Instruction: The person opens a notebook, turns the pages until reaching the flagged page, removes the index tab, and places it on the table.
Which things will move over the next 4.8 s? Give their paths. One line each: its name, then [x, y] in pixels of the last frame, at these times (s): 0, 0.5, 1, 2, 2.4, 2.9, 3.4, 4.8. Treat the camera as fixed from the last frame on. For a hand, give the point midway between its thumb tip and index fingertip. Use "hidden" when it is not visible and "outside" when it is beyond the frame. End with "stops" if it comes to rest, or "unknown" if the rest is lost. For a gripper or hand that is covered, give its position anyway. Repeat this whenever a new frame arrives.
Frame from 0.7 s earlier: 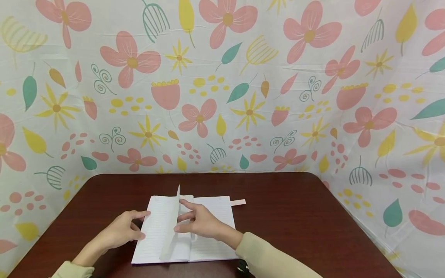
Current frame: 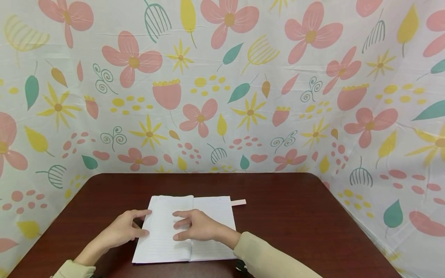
right hand: [180, 226] [182, 226] [204, 225] [241, 226] [240, 227] [238, 228] [237, 228] [235, 217]

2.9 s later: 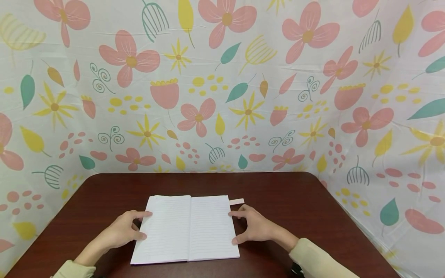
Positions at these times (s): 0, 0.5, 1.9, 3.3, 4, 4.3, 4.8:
right hand: [237, 227] [236, 228] [233, 216] [225, 210] [213, 209] [209, 210] [201, 211]

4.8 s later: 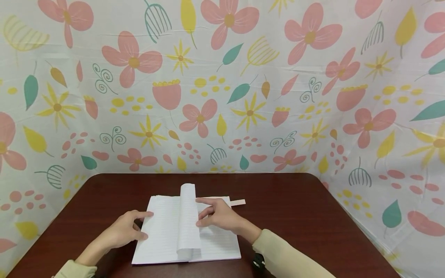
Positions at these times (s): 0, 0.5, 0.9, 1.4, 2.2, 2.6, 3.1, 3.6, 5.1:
right hand: [203, 211] [198, 212] [195, 214] [190, 216] [187, 220] [187, 221] [189, 222] [211, 218] [239, 228]

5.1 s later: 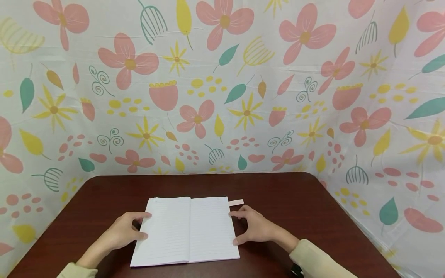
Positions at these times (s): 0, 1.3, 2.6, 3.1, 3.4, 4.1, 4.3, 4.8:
right hand: [237, 228] [235, 228] [232, 216] [233, 213] [231, 210] [225, 208] [222, 209] [216, 210]

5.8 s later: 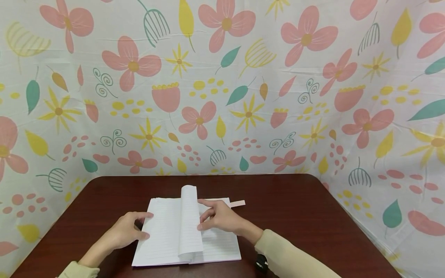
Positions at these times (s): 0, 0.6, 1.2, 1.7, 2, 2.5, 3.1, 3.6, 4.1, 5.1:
right hand: [204, 213] [196, 217] [189, 221] [188, 224] [189, 225] [190, 225] [214, 227] [236, 224] [238, 229] [237, 229]

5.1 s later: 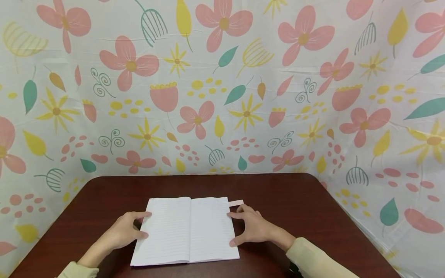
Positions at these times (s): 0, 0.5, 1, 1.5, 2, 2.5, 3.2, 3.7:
right hand: [235, 228] [230, 229] [230, 229] [228, 226] [226, 219] [225, 212] [216, 206] [207, 210]

